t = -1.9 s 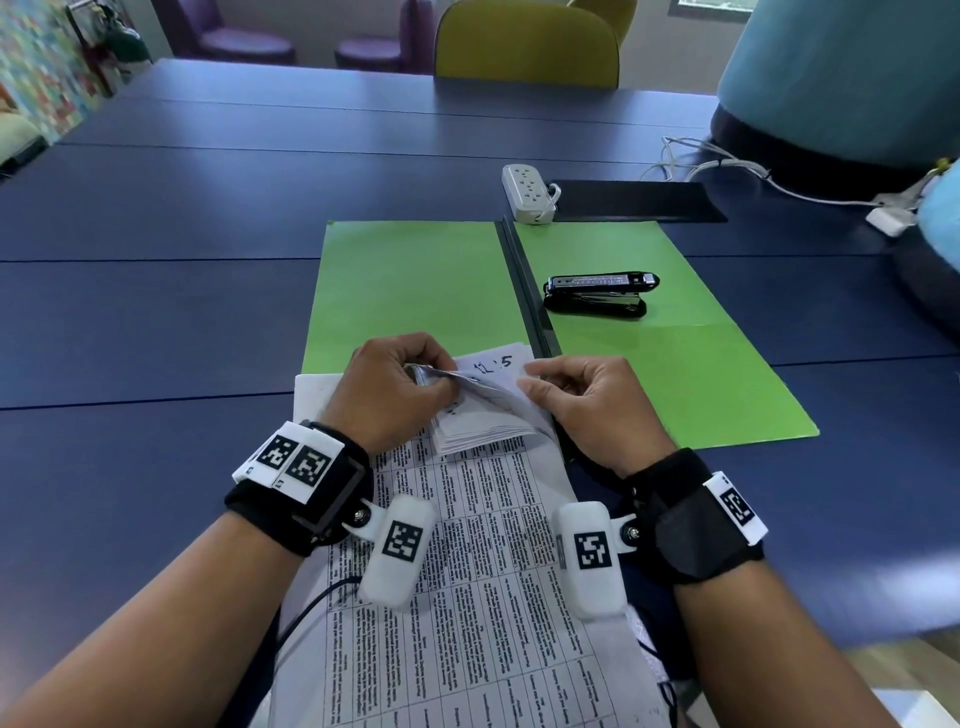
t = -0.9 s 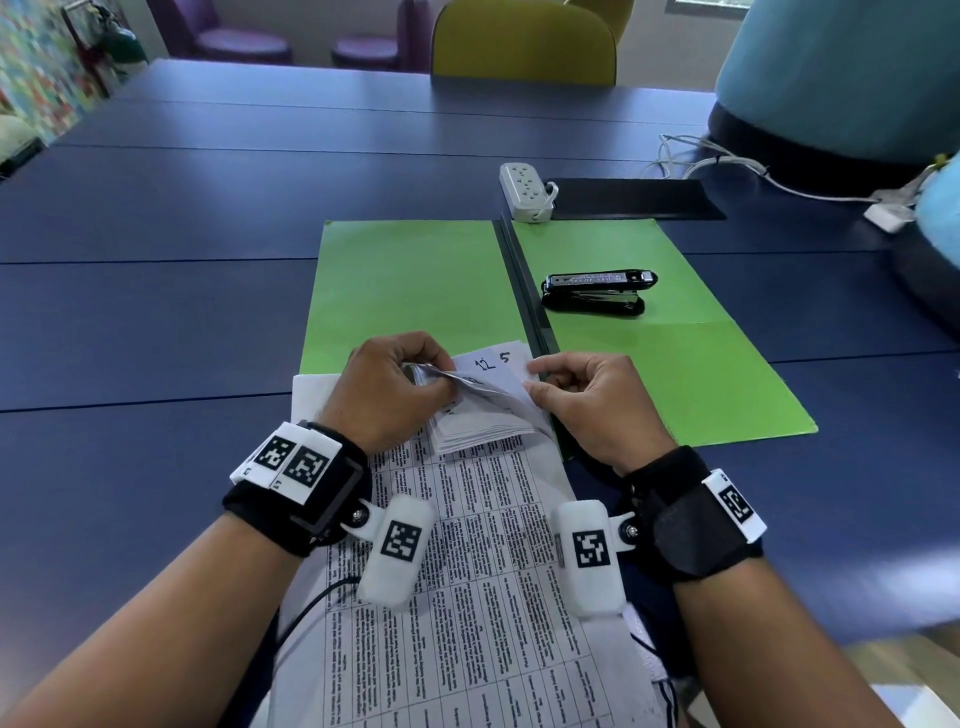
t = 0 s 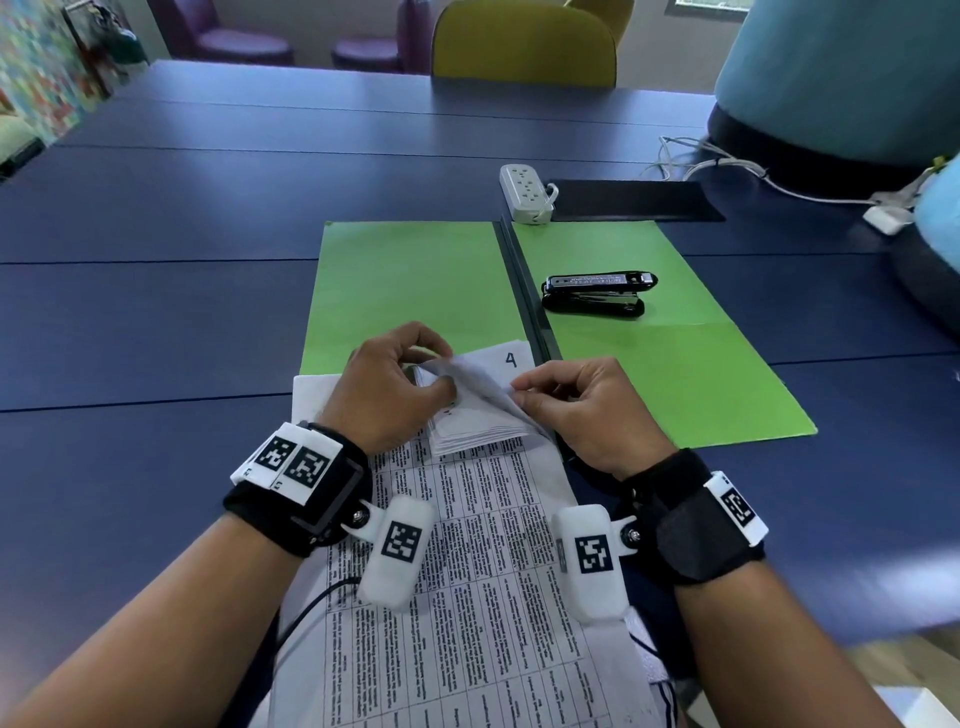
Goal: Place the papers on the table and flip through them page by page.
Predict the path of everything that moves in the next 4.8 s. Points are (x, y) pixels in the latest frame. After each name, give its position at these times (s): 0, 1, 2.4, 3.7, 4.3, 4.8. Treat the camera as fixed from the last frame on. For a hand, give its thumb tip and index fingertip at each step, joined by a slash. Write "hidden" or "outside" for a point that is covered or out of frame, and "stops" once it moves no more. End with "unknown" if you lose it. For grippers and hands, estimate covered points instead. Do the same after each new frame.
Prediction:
printed sheet numbered 2: hidden hidden (498, 369) (483, 372) stops
left hand: (459, 381)/(457, 356) (460, 383)/(460, 386) (460, 385)/(462, 385) (455, 382)/(472, 378) stops
right hand: (508, 395)/(509, 391) (522, 380)/(525, 375) (522, 376)/(527, 359) (520, 378)/(526, 365) (520, 391)/(524, 392) (522, 366)/(521, 388)

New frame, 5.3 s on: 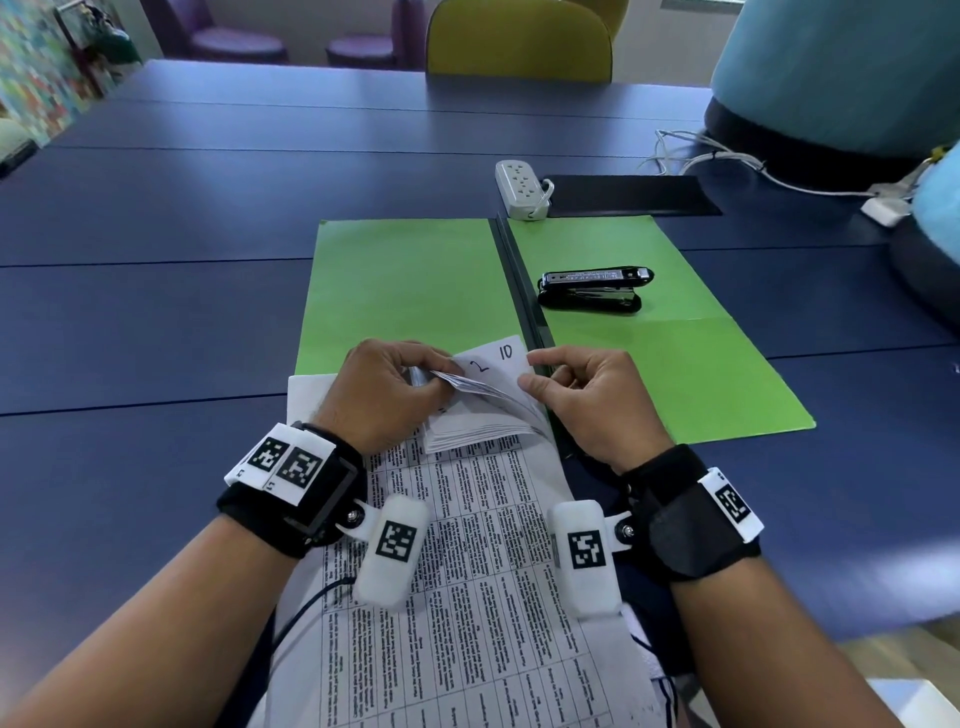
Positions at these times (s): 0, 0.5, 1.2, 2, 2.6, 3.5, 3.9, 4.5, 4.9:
right hand: (520, 374)/(524, 359) (506, 393)/(508, 396) (520, 373)/(528, 349) (507, 376)/(511, 399) (519, 374)/(527, 349) (518, 373)/(527, 357) (514, 377)/(523, 370) (509, 390)/(508, 385) (504, 397)/(499, 389)

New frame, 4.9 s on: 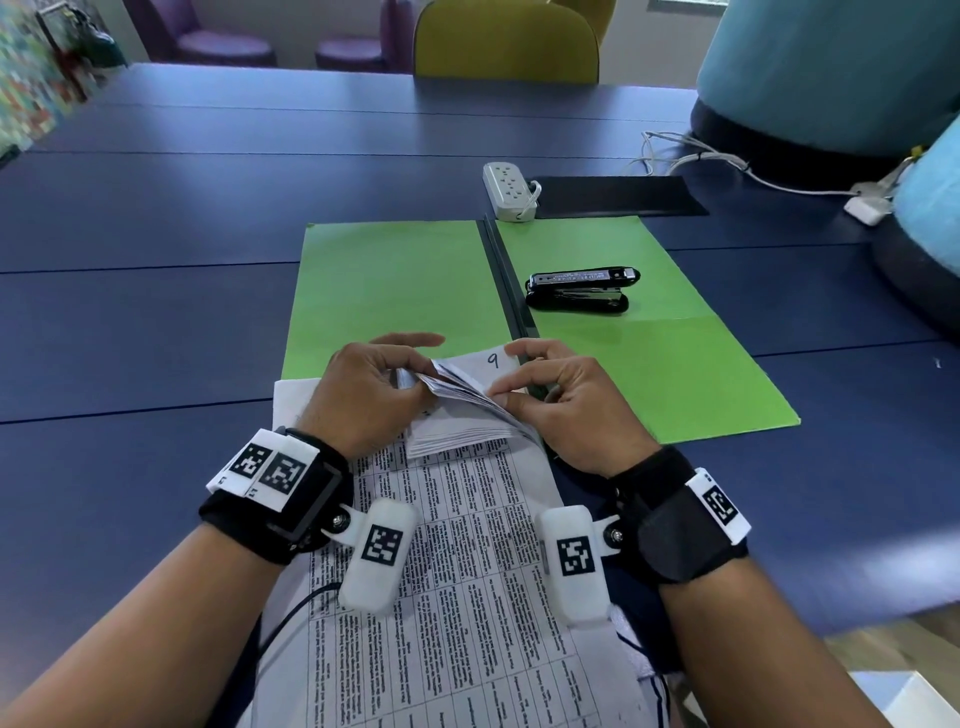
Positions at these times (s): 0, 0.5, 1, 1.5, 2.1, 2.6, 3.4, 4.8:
right hand: (491, 399)/(486, 391) (504, 373)/(519, 351) (501, 370)/(516, 355) (505, 360)/(508, 377) (493, 397)/(500, 408) (499, 367)/(504, 394) (503, 388)/(502, 388) (484, 400)/(483, 401)

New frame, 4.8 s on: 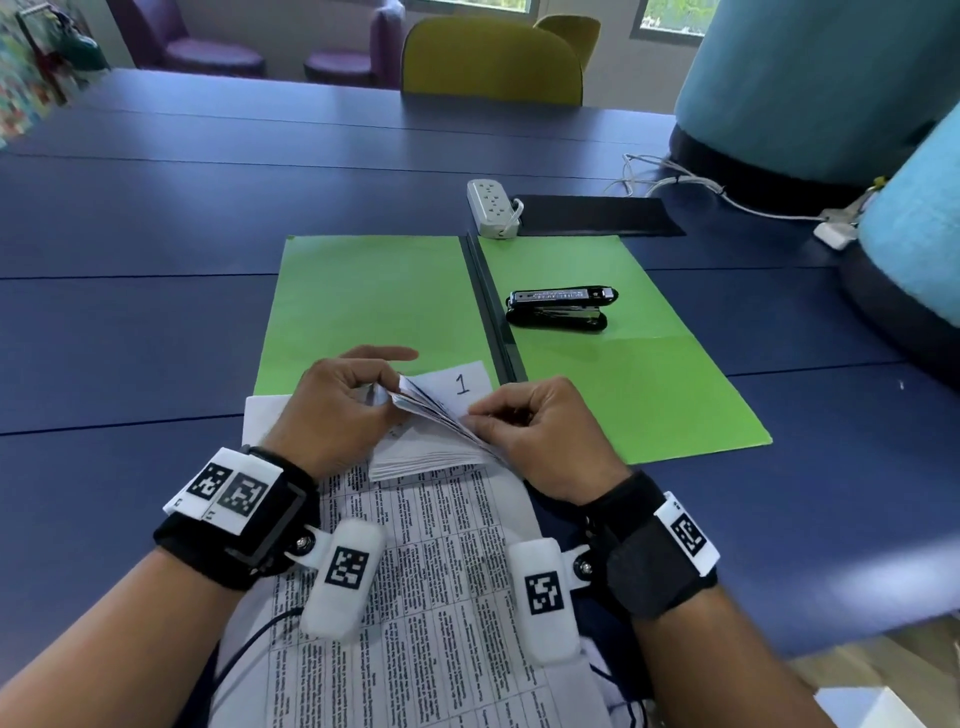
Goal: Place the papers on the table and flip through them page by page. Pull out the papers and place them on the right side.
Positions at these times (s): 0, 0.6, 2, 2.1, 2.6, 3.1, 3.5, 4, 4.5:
stack of printed papers: (413, 570) (412, 575) (415, 565) (419, 570) (424, 568) (443, 541) (444, 531) (444, 546) (435, 539)
printed sheet numbered 1: (462, 393) (467, 394) (517, 422) (528, 433) (540, 443) (889, 179) (785, 338) (745, 376) (745, 376)
left hand: (421, 408)/(415, 407) (414, 408)/(427, 403) (426, 373)/(420, 385) (427, 377)/(424, 391) (420, 369)/(425, 378) (432, 377)/(429, 385) (424, 376)/(431, 384) (424, 380)/(428, 383) (434, 378)/(428, 381)
right hand: (461, 418)/(460, 420) (473, 405)/(487, 387) (526, 382)/(540, 418) (533, 391)/(552, 431) (562, 431)/(566, 457) outside (698, 329)/(696, 327) (549, 371)/(563, 382) (542, 370)/(557, 336)

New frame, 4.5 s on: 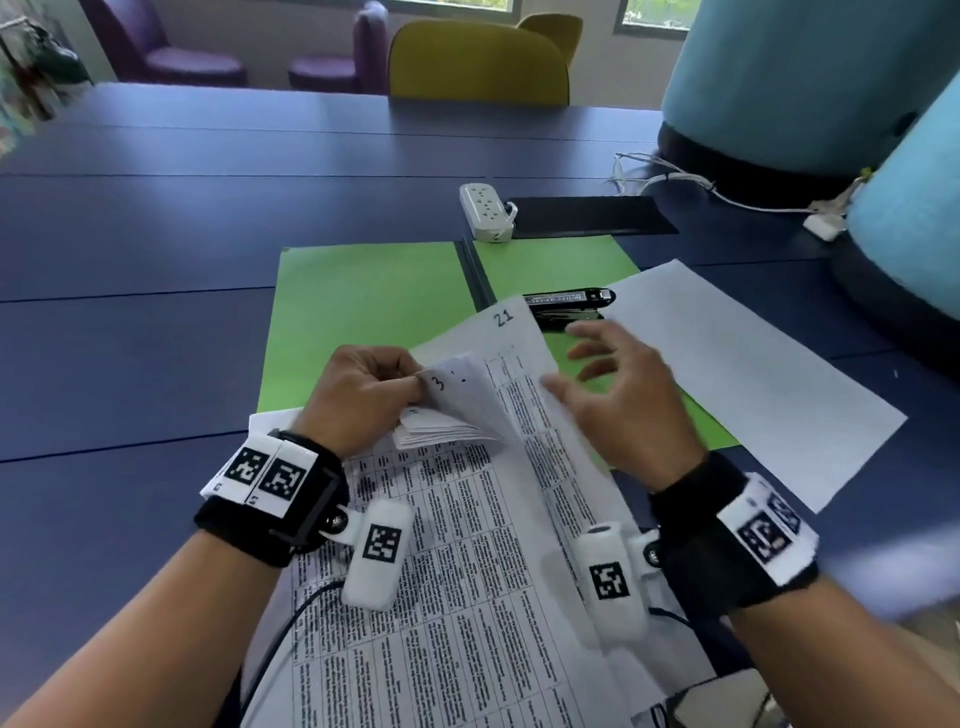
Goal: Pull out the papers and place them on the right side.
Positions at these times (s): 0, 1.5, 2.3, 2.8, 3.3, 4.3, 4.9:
right hand: (546, 375)/(559, 340) (498, 401)/(497, 382) (499, 399)/(492, 354) (499, 399)/(496, 376) (500, 398)/(497, 380) (482, 407)/(485, 406) (486, 394)/(491, 406)

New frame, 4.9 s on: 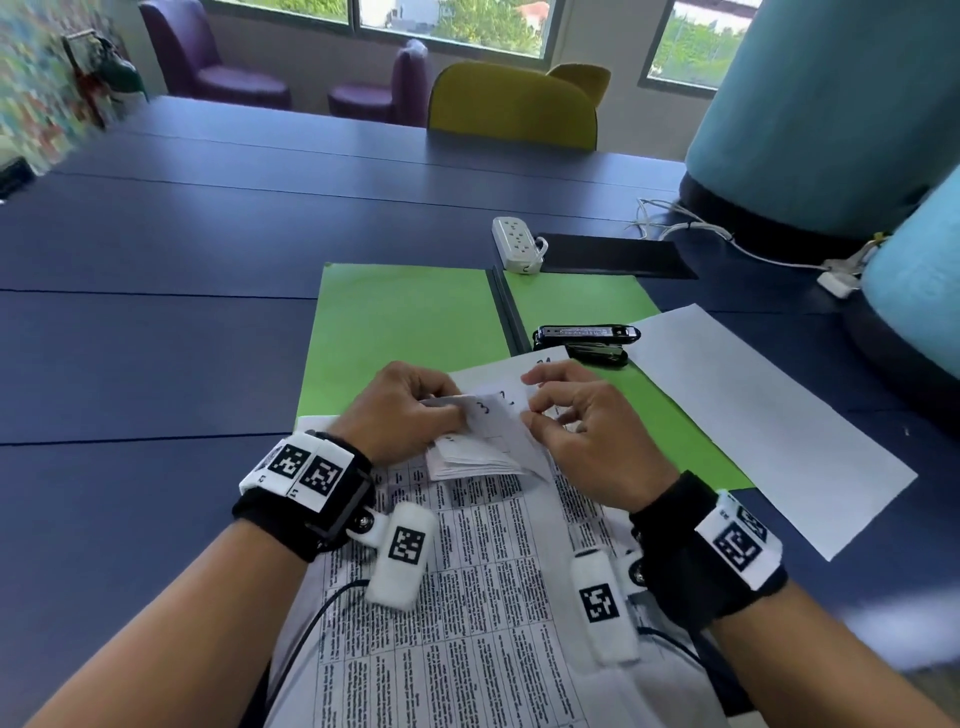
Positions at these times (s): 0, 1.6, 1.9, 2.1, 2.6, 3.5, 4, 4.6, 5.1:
printed sheet numbered 2: (510, 402) (795, 324) (878, 269) (804, 359) (767, 413) stops
printed sheet numbered 3: hidden (489, 397) (484, 400) (484, 398) (485, 398) (483, 403) (478, 402) (546, 455) (604, 488)
left hand: (468, 414)/(469, 424) (449, 401)/(450, 415) (451, 402)/(452, 415) (455, 407)/(454, 413) (451, 409)/(458, 411) (452, 412)/(458, 413) (448, 414)/(466, 406) (438, 408)/(443, 419) (451, 407)/(441, 414)
right hand: (518, 417)/(525, 429) (881, 220)/(907, 274) (913, 186)/(930, 214) (731, 347)/(730, 355) (583, 362)/(585, 370) (512, 428)/(510, 413) (506, 433)/(506, 441) (580, 377)/(586, 402) (635, 413)/(647, 446)

